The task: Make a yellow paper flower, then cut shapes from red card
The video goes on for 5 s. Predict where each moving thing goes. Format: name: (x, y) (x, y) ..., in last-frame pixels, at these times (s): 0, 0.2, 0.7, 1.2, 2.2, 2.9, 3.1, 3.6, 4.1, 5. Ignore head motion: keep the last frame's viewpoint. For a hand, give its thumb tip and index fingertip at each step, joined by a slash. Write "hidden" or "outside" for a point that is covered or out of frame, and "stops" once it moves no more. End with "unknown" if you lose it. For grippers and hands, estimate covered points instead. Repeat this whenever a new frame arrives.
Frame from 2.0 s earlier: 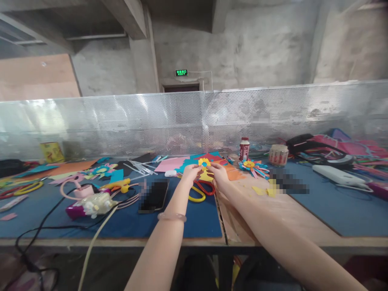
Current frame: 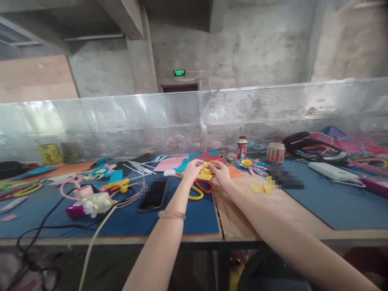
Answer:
right hand: (209, 165)/(209, 163) (207, 166)/(209, 163) (208, 167)/(209, 164) (210, 167)/(212, 162) (207, 167)/(207, 169) (210, 165)/(208, 170) (211, 165)/(209, 168) (209, 166)/(209, 168) (214, 163)/(209, 165) (243, 176)/(229, 176)

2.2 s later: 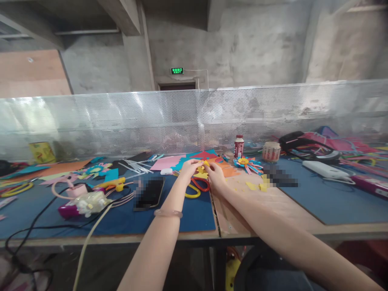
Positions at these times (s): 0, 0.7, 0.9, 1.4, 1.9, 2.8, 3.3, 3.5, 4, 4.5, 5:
right hand: (204, 165)/(204, 168) (208, 164)/(205, 169) (208, 163)/(206, 167) (206, 164)/(206, 167) (211, 162)/(206, 163) (240, 175)/(226, 175) (242, 177)/(232, 180) (242, 179)/(235, 181) (237, 201)/(233, 188) (255, 182)/(248, 182) unknown

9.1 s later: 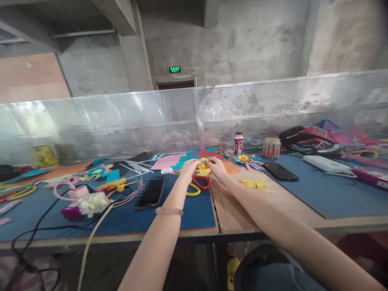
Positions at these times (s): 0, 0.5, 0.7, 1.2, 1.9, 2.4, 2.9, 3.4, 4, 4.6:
yellow paper flower: (203, 162) (203, 162) (205, 163) (203, 162) (190, 158) (191, 159) (194, 160) (191, 159) (190, 159) (194, 160)
left hand: (204, 160)/(201, 161) (203, 160)/(199, 162) (207, 164)/(203, 164) (203, 162)/(200, 162) (188, 160)/(188, 160) (190, 161)/(187, 160) (193, 161)/(191, 160) (190, 161)/(188, 159) (189, 161)/(187, 160) (193, 162)/(191, 160)
right hand: (205, 161)/(205, 164) (203, 163)/(205, 166) (206, 161)/(207, 165) (203, 166)/(203, 167) (210, 175)/(204, 169) (210, 177)/(206, 168) (211, 174)/(210, 174) (218, 161)/(215, 160) (214, 174)/(212, 174) (209, 175)/(203, 171)

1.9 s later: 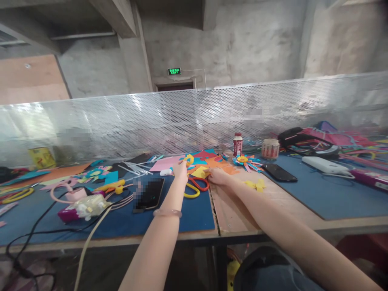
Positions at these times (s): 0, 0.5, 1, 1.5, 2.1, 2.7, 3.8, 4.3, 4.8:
yellow paper flower: (189, 159) (190, 161) (194, 161) (191, 160) (189, 161) (193, 162) (201, 171) stops
left hand: (188, 161)/(187, 161) (189, 162)/(187, 161) (193, 163)/(191, 161) (189, 163)/(187, 160) (188, 162)/(186, 161) (193, 164)/(190, 161) (200, 172)/(198, 167) stops
right hand: (210, 177)/(204, 171) (209, 178)/(206, 170) (210, 176)/(210, 175) (217, 162)/(214, 162) (214, 175)/(211, 175) (209, 177)/(202, 173) (214, 170)/(212, 169) (211, 165)/(213, 165) (211, 154)/(212, 151)

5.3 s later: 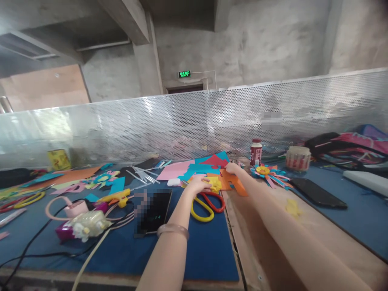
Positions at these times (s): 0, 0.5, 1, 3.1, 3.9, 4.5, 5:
yellow paper flower: (215, 184) (217, 186) (228, 197) stops
red card sheet: (219, 159) (222, 155) (219, 173) hidden (202, 177) (218, 170) (207, 182)
red card sheet: (224, 171) (224, 171) hidden (225, 161) (231, 155) (233, 162) (236, 172)
left hand: (213, 186)/(211, 181) (213, 184)/(213, 181) (214, 171)/(214, 173) unknown

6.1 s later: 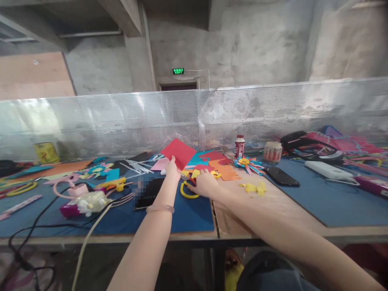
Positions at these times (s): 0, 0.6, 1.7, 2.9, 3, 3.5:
red card sheet: (178, 153) (174, 146) (200, 165) (191, 175) (191, 176) (193, 159)
scissors with yellow and red handles: (191, 187) (200, 172) (213, 149) (204, 160) (205, 157) (211, 159)
left hand: (174, 155)/(175, 153) (172, 150)/(176, 147) (195, 158)/(200, 157) unknown
right hand: (189, 184)/(198, 182) (199, 174)/(202, 173) (210, 163)/(216, 150) (203, 164)/(208, 160) stops

